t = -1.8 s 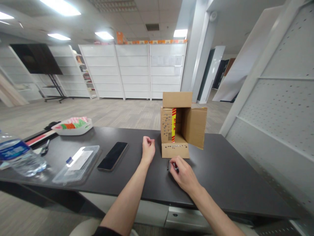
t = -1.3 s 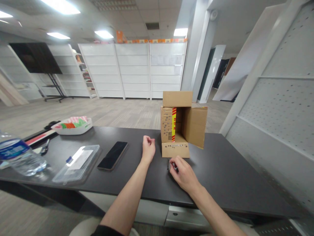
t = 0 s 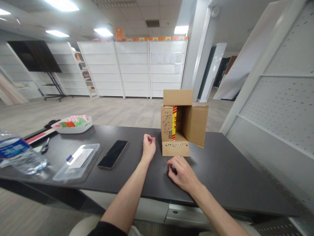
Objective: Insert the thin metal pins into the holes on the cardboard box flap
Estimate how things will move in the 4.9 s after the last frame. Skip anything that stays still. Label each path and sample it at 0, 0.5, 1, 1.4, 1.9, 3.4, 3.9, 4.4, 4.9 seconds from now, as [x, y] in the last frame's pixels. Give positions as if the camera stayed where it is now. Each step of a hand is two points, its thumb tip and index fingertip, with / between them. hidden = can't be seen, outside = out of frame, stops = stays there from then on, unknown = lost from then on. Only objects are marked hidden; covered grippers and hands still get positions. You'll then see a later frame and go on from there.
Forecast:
right hand: [172, 168]/[168, 168] [171, 168]/[167, 168] [172, 169]/[166, 169] [171, 170]/[166, 168] [169, 169]/[166, 169] [170, 167]/[167, 168] [170, 167]/[167, 168] [169, 163]/[168, 163] [172, 152]/[170, 147]

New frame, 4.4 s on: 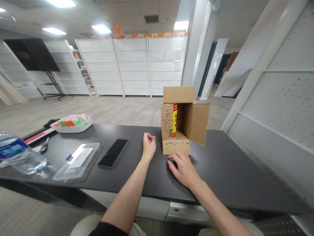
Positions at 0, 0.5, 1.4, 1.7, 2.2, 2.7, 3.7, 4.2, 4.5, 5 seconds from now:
right hand: [170, 162]/[169, 161] [173, 150]/[170, 146] [172, 146]/[172, 137] [172, 147]/[172, 138] [172, 148]/[171, 140] [173, 149]/[171, 143] [174, 148]/[172, 145] stops

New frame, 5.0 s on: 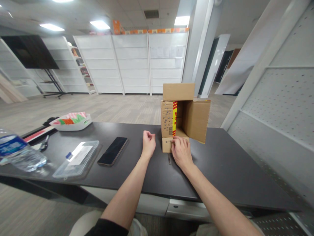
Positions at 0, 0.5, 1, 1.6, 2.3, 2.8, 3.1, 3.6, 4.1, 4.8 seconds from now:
thin dark metal pin: hidden hidden hidden hidden hidden [173, 140] [175, 141] [177, 141] [181, 153] [179, 162]
right hand: [174, 144]/[172, 143] [174, 144]/[173, 143] [173, 143]/[173, 142] [173, 142]/[173, 142] [174, 143]/[173, 143] [175, 143]/[173, 142] [177, 143]/[175, 142] [181, 143]/[179, 142] [184, 156]/[182, 155] [181, 160]/[177, 157]

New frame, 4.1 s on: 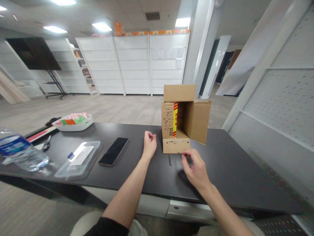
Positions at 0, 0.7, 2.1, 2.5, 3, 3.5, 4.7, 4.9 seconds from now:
thin dark metal pin: [182, 154] [179, 163] [172, 161] stops
right hand: [184, 157]/[182, 156] [182, 161]/[178, 158] [176, 168]/[173, 169] [176, 168]/[173, 169] [175, 167]/[172, 169] [176, 166]/[173, 165] stops

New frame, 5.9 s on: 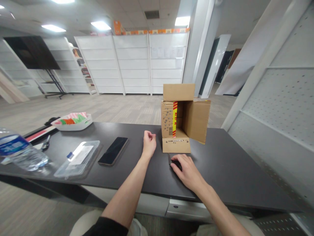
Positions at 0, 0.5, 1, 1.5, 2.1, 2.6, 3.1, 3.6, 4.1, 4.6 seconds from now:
right hand: [174, 164]/[172, 163] [177, 150]/[175, 149] [176, 142]/[174, 140] stops

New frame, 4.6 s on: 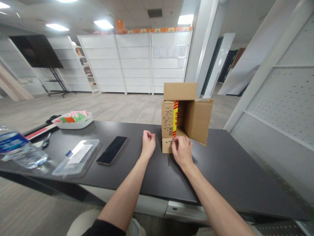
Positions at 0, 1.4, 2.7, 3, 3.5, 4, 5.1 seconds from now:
thin dark metal pin: hidden [175, 141] [175, 142] [173, 144] [178, 155] [173, 163] [172, 160]
right hand: [175, 143]/[174, 141] [173, 142]/[173, 139] [174, 143]/[174, 143] [173, 145]/[174, 146] [178, 156]/[180, 156] [177, 165]/[175, 167] [175, 167]/[171, 169]

